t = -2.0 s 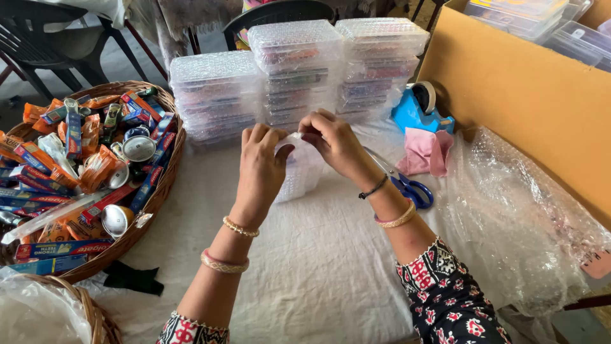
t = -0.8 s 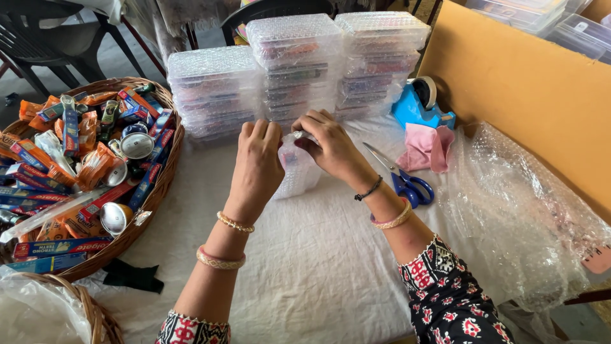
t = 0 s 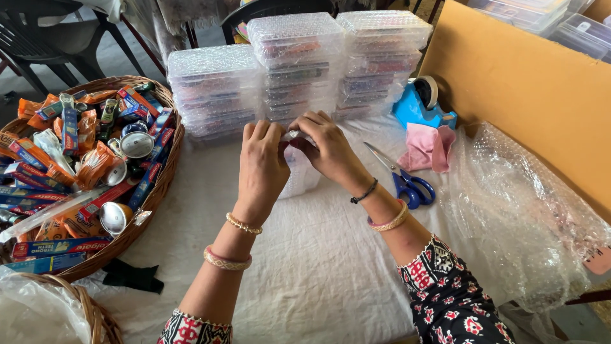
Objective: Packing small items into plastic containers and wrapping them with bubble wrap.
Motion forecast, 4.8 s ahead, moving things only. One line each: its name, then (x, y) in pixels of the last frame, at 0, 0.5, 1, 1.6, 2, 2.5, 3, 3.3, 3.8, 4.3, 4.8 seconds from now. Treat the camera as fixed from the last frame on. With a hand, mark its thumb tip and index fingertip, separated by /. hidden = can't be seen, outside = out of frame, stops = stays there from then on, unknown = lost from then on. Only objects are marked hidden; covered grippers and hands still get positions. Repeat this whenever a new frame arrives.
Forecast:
left hand: (280, 145)/(285, 135) (285, 141)/(281, 135) (281, 142)/(289, 134) (300, 150)/(299, 134) (291, 152)/(291, 134) (287, 152)/(288, 137) (286, 153)/(288, 145) (294, 167)/(294, 146) (286, 156)/(285, 150) (292, 148)/(281, 133) (289, 150)/(279, 133)
right hand: (293, 143)/(292, 130) (293, 137)/(295, 125) (298, 131)/(304, 129) (307, 140)/(311, 135) (300, 146)/(297, 130) (298, 150)/(296, 132) (305, 169)/(304, 150) (300, 160)/(300, 148) (295, 151)/(301, 144) (298, 153)/(303, 147) (293, 145)/(291, 122)

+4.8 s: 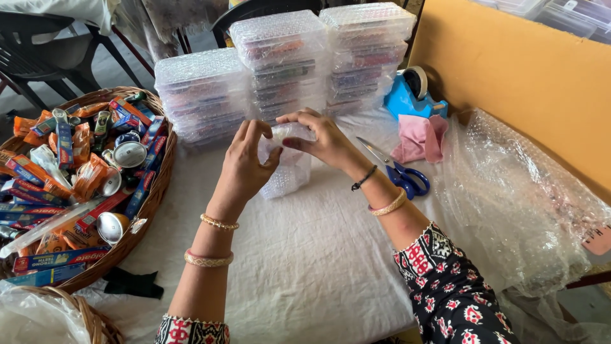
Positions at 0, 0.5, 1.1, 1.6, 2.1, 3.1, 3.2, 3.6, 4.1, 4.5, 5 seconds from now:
left hand: (279, 149)/(268, 133) (283, 150)/(269, 127) (283, 155)/(267, 133) (282, 155)/(266, 134) (281, 154)/(266, 133) (283, 154)/(268, 132) (283, 154)/(269, 132) (283, 155)/(271, 132) (283, 158)/(272, 133) (282, 158)/(273, 133) (293, 155)/(277, 134)
right hand: (283, 144)/(280, 121) (290, 146)/(284, 121) (439, 95)/(444, 99) (433, 93)/(439, 94) (434, 115)/(440, 112) (285, 156)/(292, 152) (287, 156)/(293, 151) (290, 155)/(298, 153) (290, 154)/(302, 138) (293, 157)/(289, 127) (295, 157)/(293, 132)

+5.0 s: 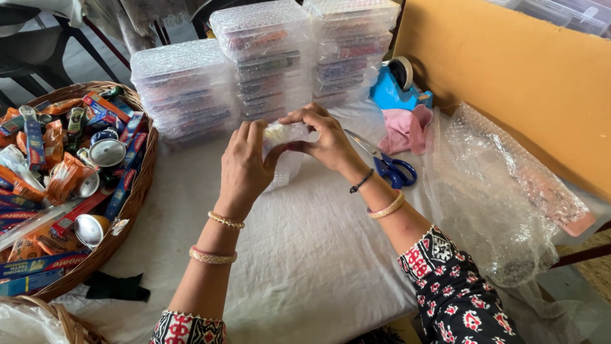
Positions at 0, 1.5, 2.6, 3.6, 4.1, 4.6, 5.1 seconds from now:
bubble-wrapped plastic container: (284, 153) (272, 160) (275, 166) (200, 132) (160, 60) (167, 66) (152, 66)
left hand: (284, 145)/(266, 124) (263, 177)/(242, 140) (245, 160)/(223, 153) (168, 130)/(140, 119) (117, 61)/(101, 65) (123, 64)/(108, 71) (95, 101)/(89, 105)
right hand: (286, 148)/(283, 122) (290, 173)/(281, 136) (298, 148)/(306, 142) (284, 116)/(273, 113) (259, 170)/(259, 170) (255, 172)/(256, 171) (253, 172)/(253, 170)

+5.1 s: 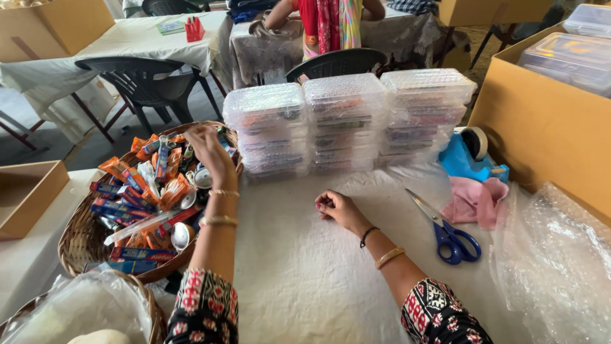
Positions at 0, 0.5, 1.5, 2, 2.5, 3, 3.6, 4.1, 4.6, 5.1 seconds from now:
pink cloth: (475, 201) (475, 201) (456, 215) (420, 176) (276, 214) (356, 201) (367, 204) (303, 199) (353, 206) (361, 209)
orange sachet: hidden hidden hidden (222, 243) (235, 255) (243, 262) (262, 252) stops
small silver cup: (203, 178) (203, 178) (203, 178) (203, 178) (203, 178) (203, 178) (267, 197) (314, 211) (286, 198) (298, 204)
left hand: (212, 128)/(207, 131) (234, 167)/(221, 156) (175, 178)/(170, 173) (247, 172)/(252, 162) (299, 202)/(294, 188) (275, 205)/(272, 196) (215, 178)/(211, 166) (328, 224)/(310, 186) (301, 206)/(286, 179) (304, 215)/(299, 189)
right hand: (317, 206)/(318, 204) (319, 206)/(319, 202) (445, 208)/(450, 188) (427, 159)/(427, 157) (288, 210)/(292, 195) (360, 190)/(373, 186) (370, 192)/(367, 183) (318, 191)/(311, 191) (354, 183)/(359, 189) (369, 204)/(367, 197)

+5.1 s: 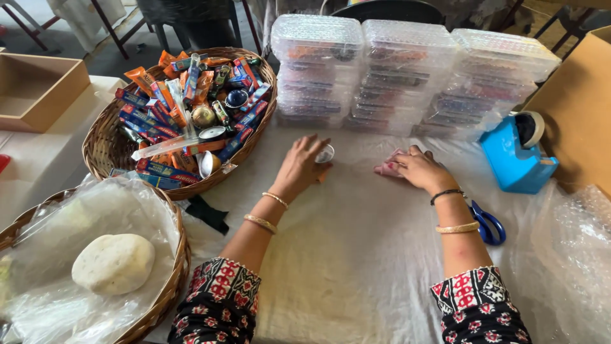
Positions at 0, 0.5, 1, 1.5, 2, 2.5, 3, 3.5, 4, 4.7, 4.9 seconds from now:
pink cloth: (391, 166) (392, 170) (393, 170) (349, 167) (396, 166) (399, 175) (398, 175) (394, 176) (395, 178) (392, 160) (363, 138)
small blue Colgate toothpaste box: hidden hidden (259, 104) (306, 129) (359, 157) (352, 171) stops
dark green tube: hidden hidden hidden hidden hidden hidden hidden hidden hidden (288, 100) (336, 122)
left hand: (327, 165)/(328, 138) (255, 124)/(250, 121) (247, 112)/(244, 104) (349, 146)/(361, 122) (349, 148)/(338, 142) (347, 164)/(332, 156) (262, 111)/(261, 112) (188, 138)/(178, 133) (217, 113)/(215, 110) (300, 95)/(290, 83) (349, 132)/(344, 123)
right hand: (392, 169)/(390, 162) (398, 172)/(393, 163) (399, 171)/(394, 164) (358, 140)/(361, 126) (392, 146)/(394, 145) (392, 157)/(399, 158) (390, 157)/(396, 158) (388, 158)/(395, 158) (390, 160)/(396, 160) (398, 135)/(393, 145) (372, 135)/(363, 134)

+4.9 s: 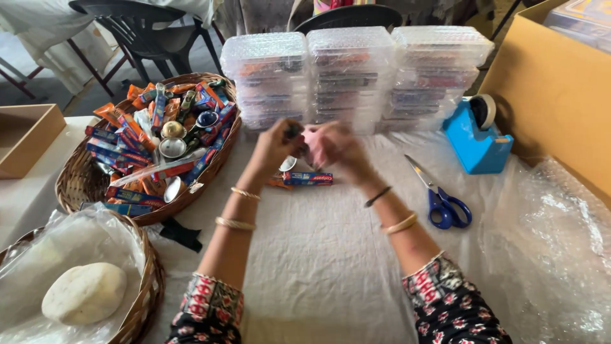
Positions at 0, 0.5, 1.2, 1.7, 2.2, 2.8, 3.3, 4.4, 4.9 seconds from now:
pink cloth: (318, 145) (324, 177) (336, 142) (379, 152) (404, 179) (478, 179) hidden hidden hidden
dark green tube: (293, 132) (316, 156) (342, 184) (316, 153) (319, 168) (327, 170) stops
round off-white stone: (84, 292) (84, 292) (84, 292) (84, 292) (84, 292) (84, 292) hidden (76, 295) (62, 260)
left hand: (304, 141)/(298, 133) (313, 154)/(318, 141) (340, 174)/(338, 139) (319, 156)/(306, 141) (309, 166)/(308, 157) (319, 153)/(319, 142) (72, 266)/(72, 256) (45, 267)/(33, 244) (22, 254)/(25, 254)
right hand: (324, 141)/(319, 141) (325, 146)/(312, 164) (330, 138)/(330, 130) (370, 141)/(374, 135) (402, 171)/(397, 167) (472, 166)/(479, 158) (405, 157)/(403, 138) (75, 334)/(67, 270) (45, 290)/(50, 238)

